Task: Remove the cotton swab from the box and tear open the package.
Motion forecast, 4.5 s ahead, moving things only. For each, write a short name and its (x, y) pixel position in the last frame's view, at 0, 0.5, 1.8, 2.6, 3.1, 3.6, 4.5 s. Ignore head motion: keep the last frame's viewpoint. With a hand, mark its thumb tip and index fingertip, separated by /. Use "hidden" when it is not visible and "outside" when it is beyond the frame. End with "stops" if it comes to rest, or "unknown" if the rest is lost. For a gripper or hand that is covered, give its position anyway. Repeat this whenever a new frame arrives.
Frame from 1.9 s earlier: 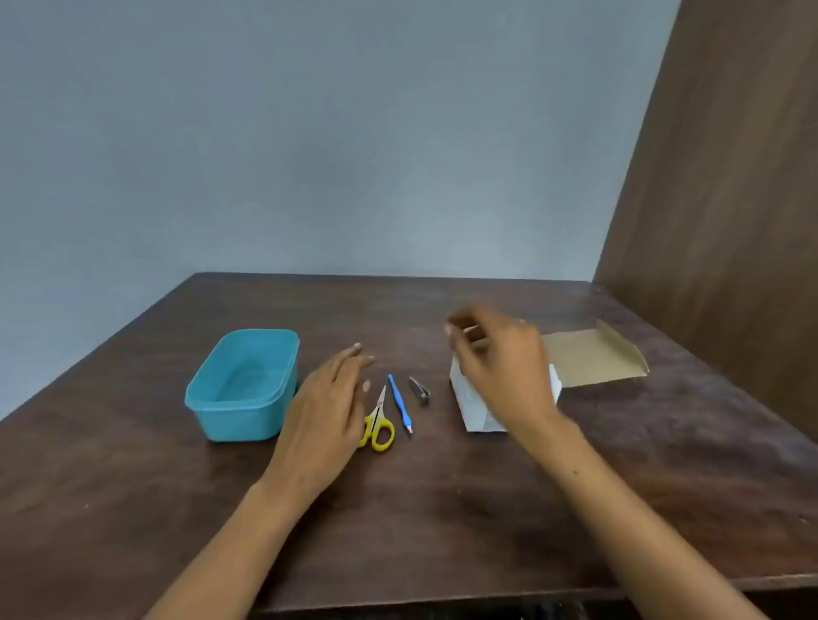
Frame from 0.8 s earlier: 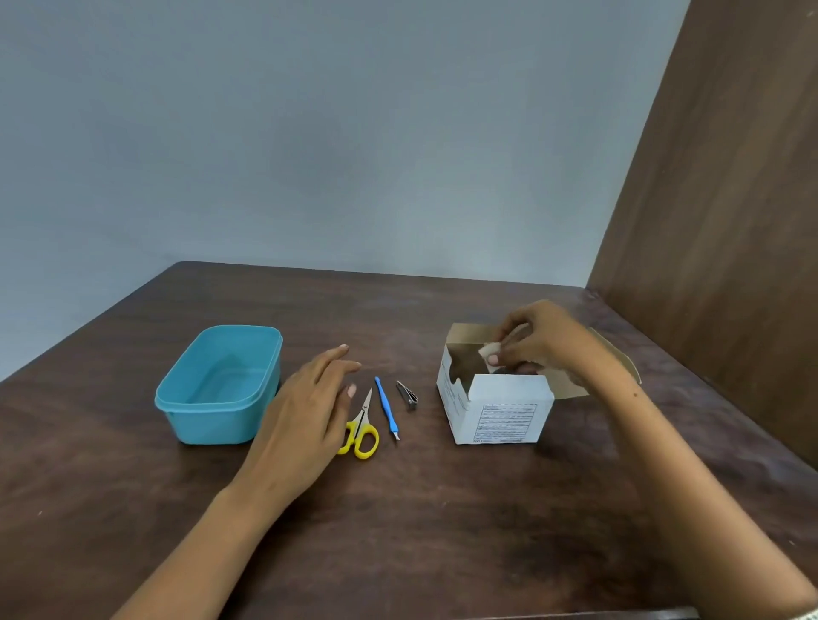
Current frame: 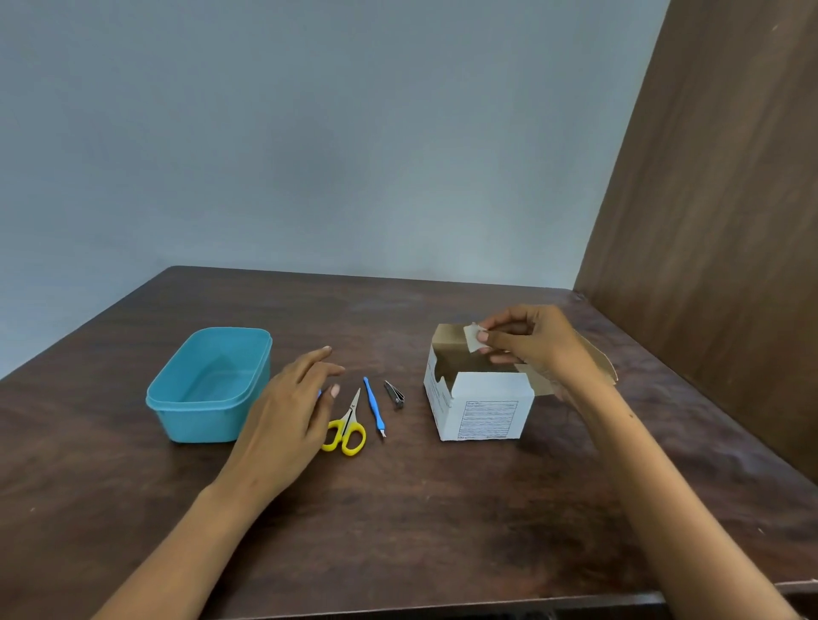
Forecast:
small white cotton swab pad: (474, 337) (354, 373) (357, 384) (367, 365) (357, 368) (354, 359) (355, 377)
metal tweezers: hidden hidden (334, 392) (370, 351) (352, 351) (358, 340) (368, 350)
left hand: (331, 389)/(342, 374) (295, 392)/(321, 364) (331, 403)/(325, 382) (364, 387)/(367, 358) (339, 372)/(348, 354) (342, 361)/(348, 340) (357, 379)/(362, 352)
right hand: (481, 338)/(481, 331) (357, 368)/(356, 369) (356, 374)/(357, 381) (368, 364)/(367, 358) (359, 368)/(367, 367) (362, 361)/(361, 347) (353, 374)/(368, 364)

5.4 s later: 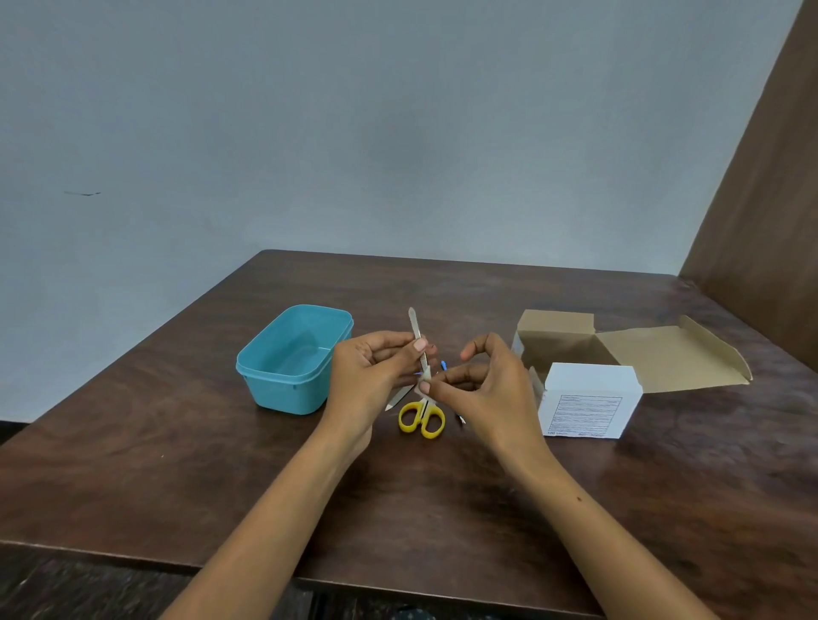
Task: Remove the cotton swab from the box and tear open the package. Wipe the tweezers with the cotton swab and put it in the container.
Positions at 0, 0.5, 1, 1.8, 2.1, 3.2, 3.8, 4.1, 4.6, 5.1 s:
small white cotton swab pad: (423, 385) (422, 383) (423, 383) (443, 344) (443, 343) (447, 337) (448, 335) (454, 334) (455, 331) (464, 335)
metal tweezers: (419, 343) (417, 340) (416, 340) (447, 323) (448, 322) (451, 333) (449, 335) (445, 342) (439, 356) (445, 359)
left hand: (424, 344)/(428, 337) (421, 340)/(423, 334) (420, 340)/(423, 337) (430, 350)/(440, 335) (437, 367)/(441, 337) (424, 361)/(435, 339) (426, 363)/(436, 339) (423, 367)/(436, 351) (423, 376)/(436, 356) (427, 379)/(441, 359)
right hand: (422, 384)/(459, 359) (420, 381)/(460, 356) (421, 381)/(462, 355) (445, 343)/(490, 330) (443, 342)/(486, 329) (446, 339)/(495, 335) (447, 337)/(494, 335) (456, 334)/(486, 327) (466, 328)/(457, 316) (475, 333)/(465, 321)

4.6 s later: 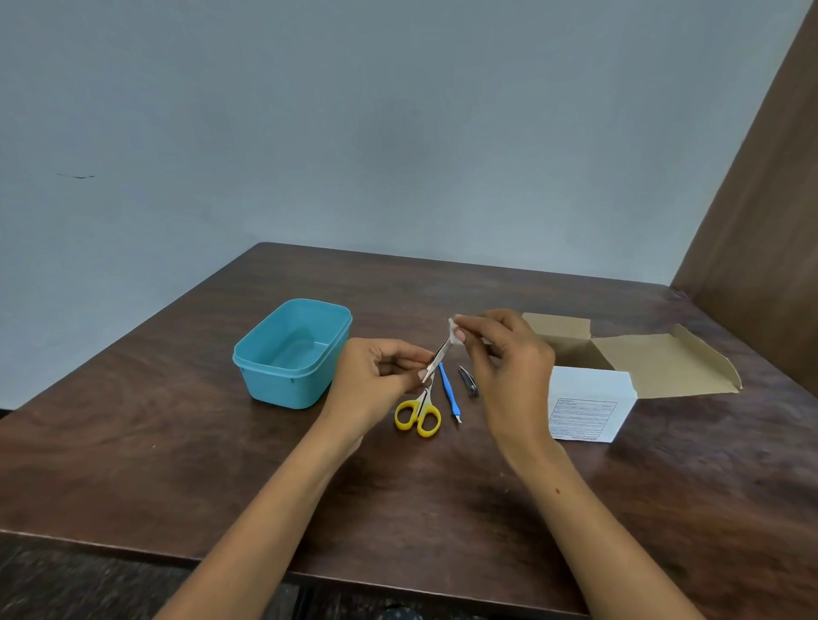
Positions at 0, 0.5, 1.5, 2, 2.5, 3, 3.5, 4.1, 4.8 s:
small white cotton swab pad: (455, 331) (463, 335) (445, 341) (470, 345) (475, 336) (477, 331) (470, 334) (452, 337) (451, 338)
metal tweezers: (438, 355) (444, 358) (449, 412) (468, 418) (463, 372) (460, 334) (448, 349) (446, 351) (443, 355)
left hand: (422, 374)/(435, 355) (425, 378)/(440, 358) (450, 378)/(452, 359) (469, 411)/(471, 393) (452, 370)/(448, 373) (437, 350)/(450, 360) (446, 361)/(454, 357) (444, 357)/(458, 349) (440, 360)/(456, 359)
right hand: (466, 328)/(458, 316) (475, 333)/(466, 322) (452, 338)/(449, 336) (477, 341)/(472, 336) (485, 332)/(483, 326) (485, 330)/(487, 323) (477, 331)/(478, 327) (453, 342)/(467, 327) (450, 344)/(467, 334)

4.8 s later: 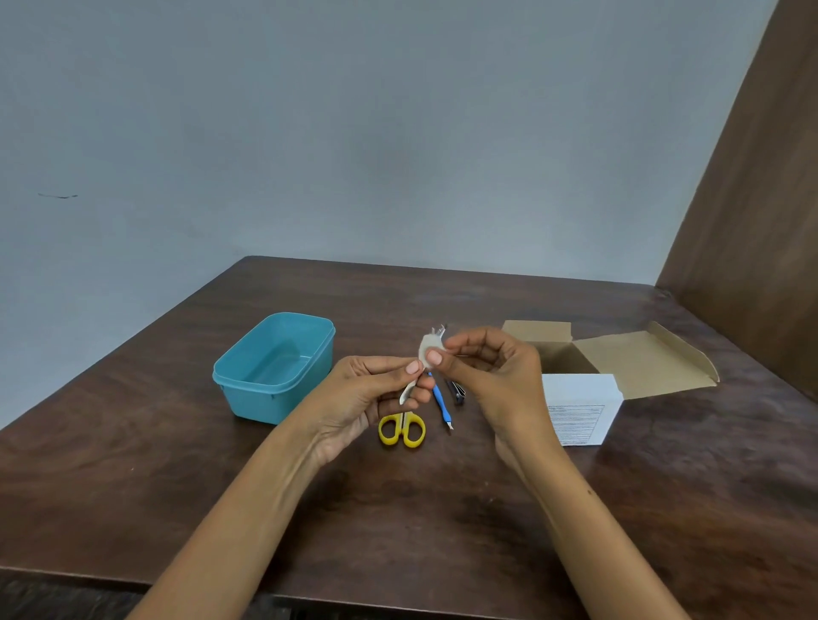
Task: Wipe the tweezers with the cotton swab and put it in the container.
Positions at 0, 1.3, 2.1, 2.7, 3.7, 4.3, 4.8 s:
small white cotton swab pad: (431, 348) (427, 349) (433, 347) (430, 360) (462, 330) (407, 361) (404, 369)
metal tweezers: (422, 366) (420, 363) (435, 340) (426, 359) (424, 371) (406, 359) (400, 356)
left hand: (420, 371)/(436, 369) (418, 367)/(432, 363) (419, 385)/(428, 367) (418, 352)/(430, 356) (417, 385)/(430, 377) (408, 363)/(422, 359) (402, 356)/(413, 358)
right hand: (430, 353)/(446, 343) (427, 350)/(420, 351) (425, 360)/(430, 348) (420, 370)/(414, 371) (453, 341)/(452, 334) (426, 364)/(410, 350) (414, 373)/(406, 358)

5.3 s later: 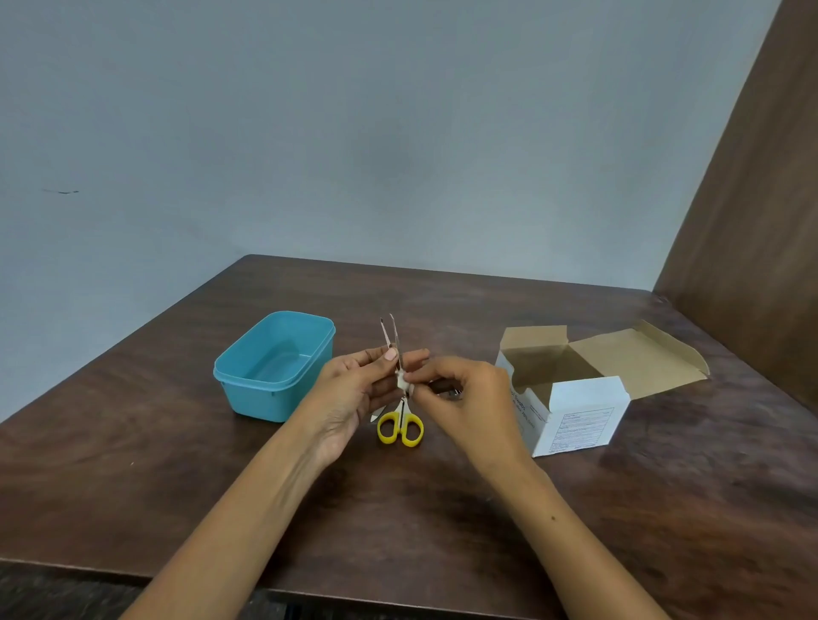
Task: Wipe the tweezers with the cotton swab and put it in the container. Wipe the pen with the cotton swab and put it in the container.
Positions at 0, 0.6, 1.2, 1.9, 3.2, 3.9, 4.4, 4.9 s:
small white cotton swab pad: (403, 381) (408, 380) (412, 373) (417, 394) (406, 389) (428, 365) (430, 370) (431, 376)
metal tweezers: (397, 355) (398, 348) (400, 351) (399, 356) (303, 354) hidden hidden hidden
blue-handled metal nail file: (380, 410) (380, 410) (380, 410) (380, 410) (380, 410) (380, 410) (399, 383) (398, 387)
left hand: (399, 352)/(413, 354) (399, 346)/(416, 344) (405, 348)/(413, 350) (395, 344)/(405, 345) (305, 353)/(303, 352) (358, 319)/(361, 321) (402, 390)/(401, 385) (395, 381)/(393, 370)
right hand: (411, 385)/(404, 372) (418, 383)/(410, 381) (410, 377)/(416, 368) (414, 399)/(423, 397) (407, 387)/(415, 388) (437, 366)/(427, 357) (431, 371)/(428, 368) (433, 375)/(431, 374)

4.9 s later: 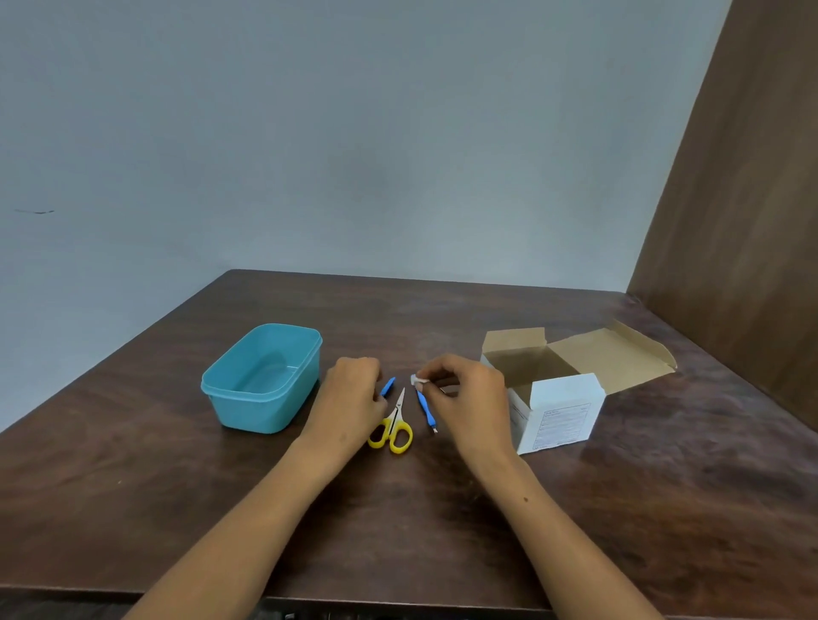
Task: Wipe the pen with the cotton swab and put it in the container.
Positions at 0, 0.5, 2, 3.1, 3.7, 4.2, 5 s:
small white cotton swab pad: (417, 381) (416, 373) (424, 365) (436, 349) (407, 362) stops
blue-handled metal nail file: (385, 391) (401, 392) (404, 379) (409, 367) (397, 378) stops
left hand: (382, 387)/(379, 377) (410, 377)/(394, 370) (403, 380)/(389, 374) (409, 386)/(409, 369) (405, 377)/(410, 367) stops
right hand: (418, 380)/(416, 378) (421, 372)/(416, 365) (432, 370)/(427, 363) (442, 348)/(443, 344) (415, 366)/(412, 356) (416, 360)/(412, 345) (413, 366)/(410, 351)

